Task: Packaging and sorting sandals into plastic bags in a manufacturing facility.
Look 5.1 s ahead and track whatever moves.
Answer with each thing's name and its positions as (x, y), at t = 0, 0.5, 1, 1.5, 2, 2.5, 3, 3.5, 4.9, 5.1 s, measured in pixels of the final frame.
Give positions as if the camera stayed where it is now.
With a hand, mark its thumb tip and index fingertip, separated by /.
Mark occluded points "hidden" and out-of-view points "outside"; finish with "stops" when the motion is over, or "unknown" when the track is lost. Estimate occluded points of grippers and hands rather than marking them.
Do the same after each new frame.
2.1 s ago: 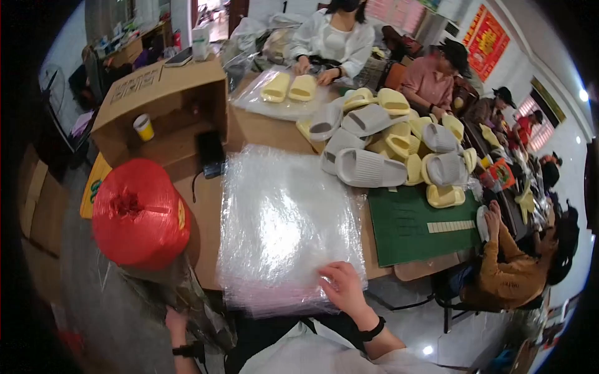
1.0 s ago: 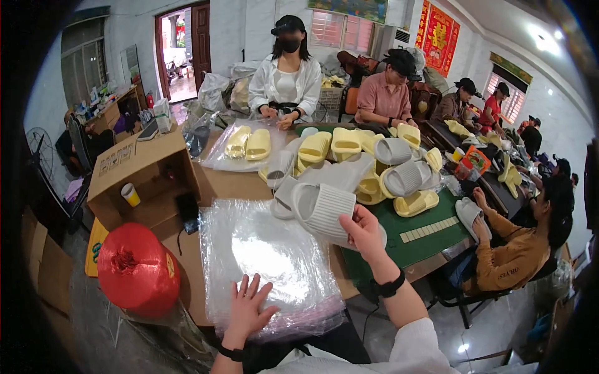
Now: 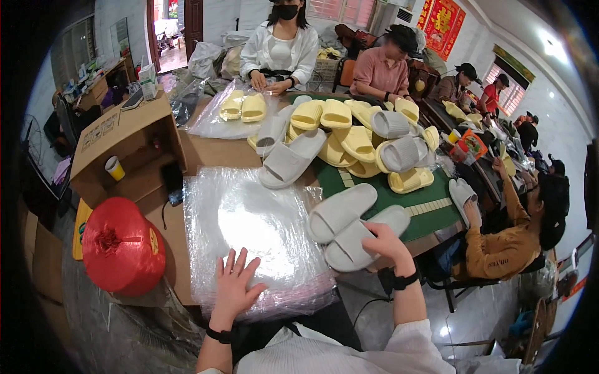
pair of gray sandals: (356, 227) (349, 220) (367, 228) (380, 239) (363, 285) (351, 296) (326, 307) (285, 274) (254, 221) (252, 232)
left hand: (266, 286)/(258, 261) (266, 285)/(256, 259) (274, 285)/(259, 259) (271, 315)/(270, 289) (265, 283)/(266, 274) (279, 312)/(282, 287) (268, 287)/(276, 270) (292, 309)/(305, 283) (258, 314)/(271, 292) (241, 318)/(236, 292)
right hand: (366, 241)/(359, 232) (358, 217)/(353, 205) (376, 228)/(380, 223) (386, 243)/(390, 239) (369, 298)/(372, 280) (366, 307)/(364, 292) (342, 321)/(341, 306) (298, 288)/(297, 279) (258, 245)/(262, 221) (284, 284)/(282, 265)

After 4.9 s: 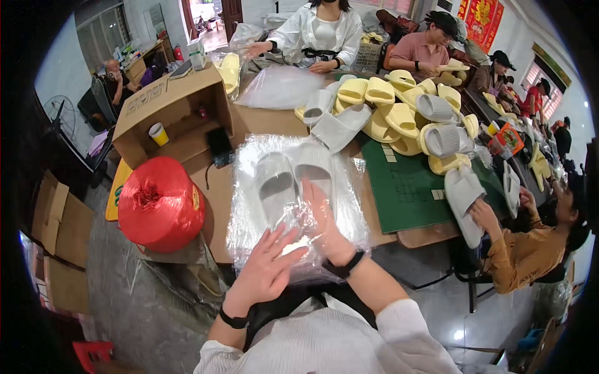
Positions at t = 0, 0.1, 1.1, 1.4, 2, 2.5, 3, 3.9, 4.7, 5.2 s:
pair of gray sandals: (296, 185) (294, 193) (294, 192) (299, 195) (298, 197) (298, 200) (298, 200) (326, 200) (198, 321) (209, 280)
clear plastic bag: (296, 204) (295, 205) (296, 203) (297, 205) (300, 201) (298, 203) (297, 203) (327, 201) (199, 320) (210, 280)
left hand: (291, 274)/(307, 251) (273, 276)/(272, 248) (238, 252)/(240, 252) (242, 254)/(230, 245) (256, 252)/(259, 250) (264, 261)/(259, 251) (265, 250)/(252, 244) (293, 259)/(295, 235) (185, 350)/(183, 336) (194, 267)/(196, 267)
right hand: (298, 208)/(304, 184) (319, 247)/(319, 228) (368, 204)/(365, 205) (365, 207)/(362, 208) (378, 200)/(373, 202) (354, 229)/(361, 222) (327, 244)/(328, 226) (344, 246)/(347, 227) (326, 246)/(326, 239) (325, 245)/(324, 241)

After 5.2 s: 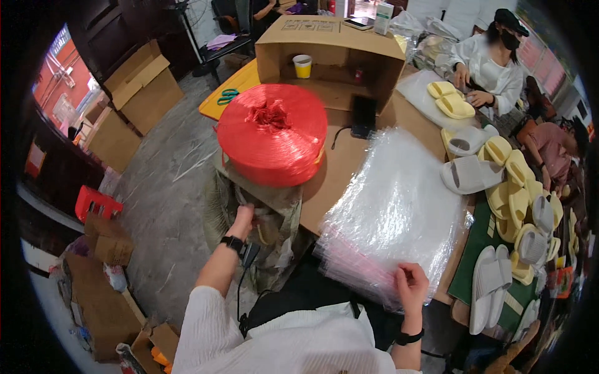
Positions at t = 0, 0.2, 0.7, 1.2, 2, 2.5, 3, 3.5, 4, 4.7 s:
pair of gray sandals: (490, 286) (490, 286) (490, 286) (490, 286) (490, 286) (490, 286) (490, 286) (490, 286) (485, 281) (458, 268)
left hand: (257, 205)/(258, 206) (285, 204)/(288, 194) (275, 233)/(266, 231) (314, 77)/(310, 78) (332, 73)/(331, 74) (354, 93)/(350, 89) outside outside (365, 246)/(378, 231) (355, 249)/(364, 225)
right hand: (400, 271)/(401, 268) (395, 271)/(397, 268) (391, 270)/(392, 266) (386, 273)/(387, 268) (409, 277)/(406, 274) (398, 271)/(396, 265) (410, 277)/(413, 274) (466, 304)/(468, 303) (483, 286)/(494, 282) (521, 254)/(528, 252)

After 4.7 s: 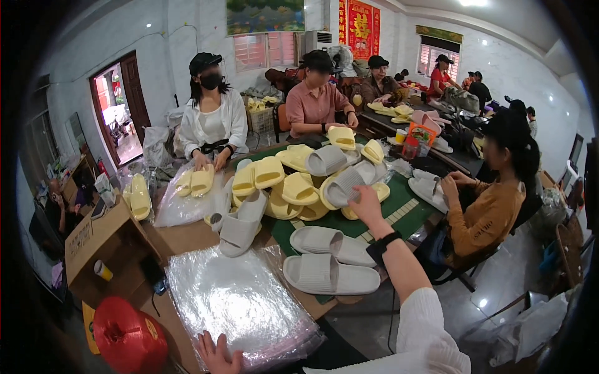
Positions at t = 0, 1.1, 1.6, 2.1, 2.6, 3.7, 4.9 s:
gray ribbed sandal: (354, 183) (340, 224) (340, 224) (324, 235) (308, 244) (299, 289) (316, 326)
gray ribbed sandal: (329, 160) (322, 189) (322, 204) (321, 205) (332, 203) (346, 239) (348, 292)
left hand: (238, 352)/(222, 336) (238, 351)/(222, 336) (241, 353)/(224, 339) (240, 353)/(223, 337) (240, 353)/(224, 338) (250, 350)/(230, 334) (229, 331)/(219, 315)
right hand: (348, 201)/(352, 191) (294, 200)/(296, 189) (350, 211)/(348, 198) (328, 223)/(326, 213) (328, 220)/(335, 202) (346, 262)/(347, 256) (348, 317)/(348, 301)

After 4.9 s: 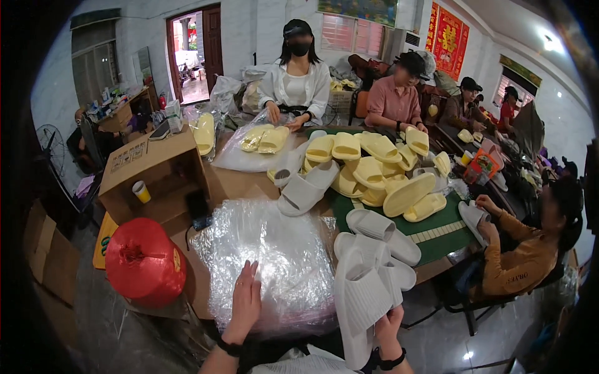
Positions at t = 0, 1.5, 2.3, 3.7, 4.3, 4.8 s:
gray ribbed sandal: (361, 299) (319, 337) (251, 275) (249, 258) stops
gray ribbed sandal: (387, 280) (345, 297) (293, 254) (282, 261) (287, 258) (291, 258)
left hand: (259, 283)/(254, 265) (280, 304)/(290, 287) (295, 338)/(315, 324) (230, 318)/(233, 321) (226, 312)/(230, 308) (227, 306)/(235, 308)
right hand: (377, 304)/(382, 290) (333, 322)/(342, 318) (274, 271)/(277, 264) (323, 298)/(321, 295) (336, 277)/(335, 275) (339, 279)/(338, 279)

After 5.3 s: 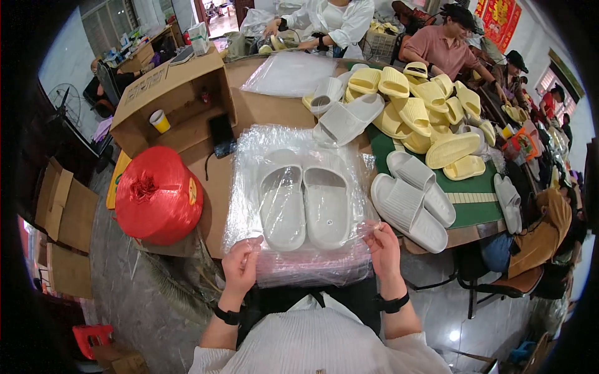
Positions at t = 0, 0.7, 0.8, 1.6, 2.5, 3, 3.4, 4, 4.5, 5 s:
gray ribbed sandal: (282, 201) (283, 189) (278, 190) (182, 280) hidden hidden hidden hidden hidden hidden
gray ribbed sandal: (327, 200) (350, 187) (345, 189) (209, 279) hidden hidden hidden hidden hidden hidden
clear plastic bag: (303, 201) (312, 187) (307, 189) (196, 280) hidden hidden hidden hidden hidden hidden
left hand: (253, 252)/(256, 248) (286, 258)/(286, 241) (280, 261)/(281, 244) (186, 291)/(191, 288) (242, 232)/(245, 233) (228, 260)/(231, 252) (281, 243)/(277, 215) (283, 246)/(276, 218) (250, 235)/(228, 212) (269, 252)/(249, 221)
right hand: (375, 229)/(372, 225) (324, 266)/(336, 255) (320, 271)/(332, 260) (339, 238)/(342, 234) (330, 241)/(334, 239) (323, 242)/(327, 238) (325, 242)/(329, 239) (326, 247)/(330, 243) (358, 241)/(370, 226) (393, 235)/(404, 219)

